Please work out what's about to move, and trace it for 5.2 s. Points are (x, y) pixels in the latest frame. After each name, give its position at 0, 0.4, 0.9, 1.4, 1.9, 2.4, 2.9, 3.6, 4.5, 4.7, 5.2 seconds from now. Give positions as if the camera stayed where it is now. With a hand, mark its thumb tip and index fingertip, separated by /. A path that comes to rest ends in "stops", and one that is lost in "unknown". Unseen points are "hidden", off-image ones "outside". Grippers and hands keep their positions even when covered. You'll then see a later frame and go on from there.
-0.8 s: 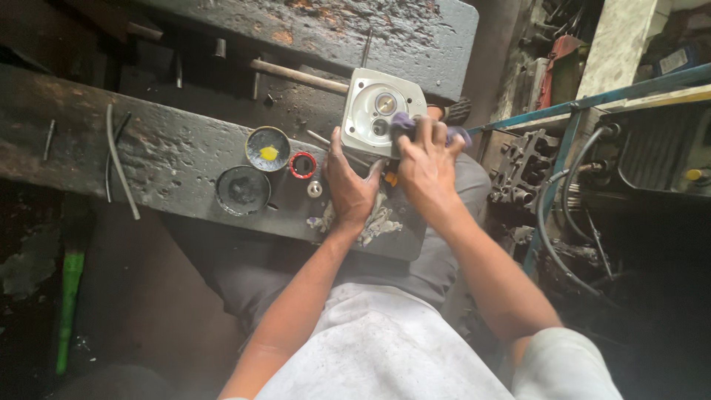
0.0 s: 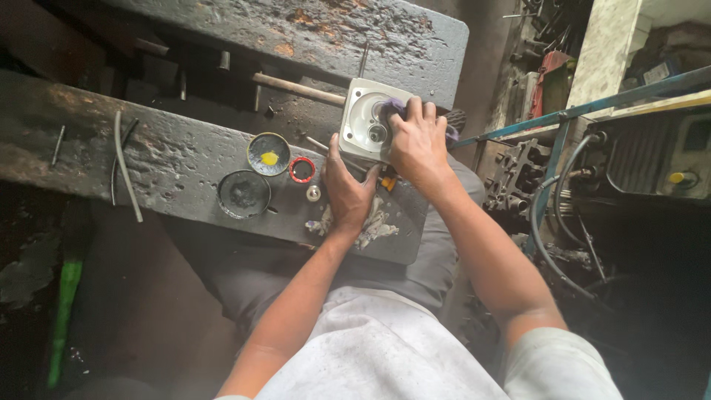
purple cloth: (400, 112) (383, 109) (363, 132) (378, 141) (407, 106) (443, 64) (437, 73) stops
dirty white rag: (369, 223) (369, 223) (369, 223) (369, 223) (369, 223) (369, 223) (362, 233) (372, 253) (362, 240) (362, 238) (354, 273)
left hand: (379, 169)/(332, 137) (380, 167)/(330, 137) (377, 166)/(330, 136) (377, 165)/(328, 135) (375, 167)/(328, 136) (374, 172)/(335, 143) (352, 245)/(350, 220) (347, 255)/(342, 230) (345, 240)/(360, 225) (343, 241)/(353, 224) (357, 275)/(369, 245)
right hand: (395, 141)/(390, 124) (388, 135)/(380, 127) (373, 146)/(374, 144) (370, 122)/(372, 133) (368, 148)/(375, 147) (437, 60)/(459, 47) (398, 206)/(389, 178) (390, 262)/(389, 245) (360, 283)/(358, 266) (364, 280)/(360, 258) (377, 273)/(364, 236)

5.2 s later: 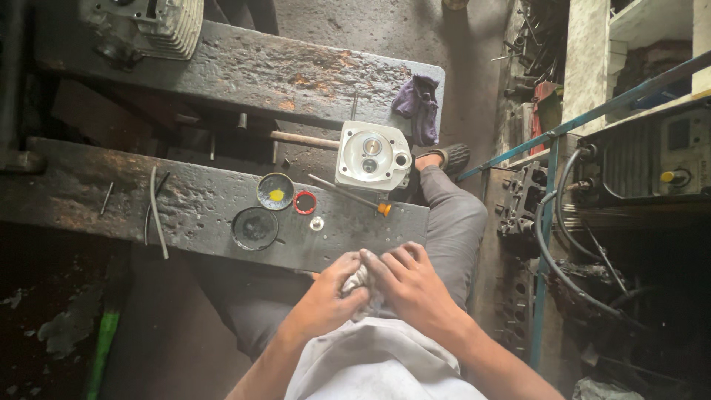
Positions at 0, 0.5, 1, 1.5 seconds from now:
dirty white rag: (359, 284) (368, 263) (383, 257) (403, 261)
left hand: (363, 287)/(372, 258) (369, 280)/(354, 239) (354, 280)/(365, 261) (391, 267)/(382, 246)
right hand: (383, 286)/(365, 249) (390, 290)/(385, 269) (412, 279)/(397, 244) (430, 261)/(405, 255)

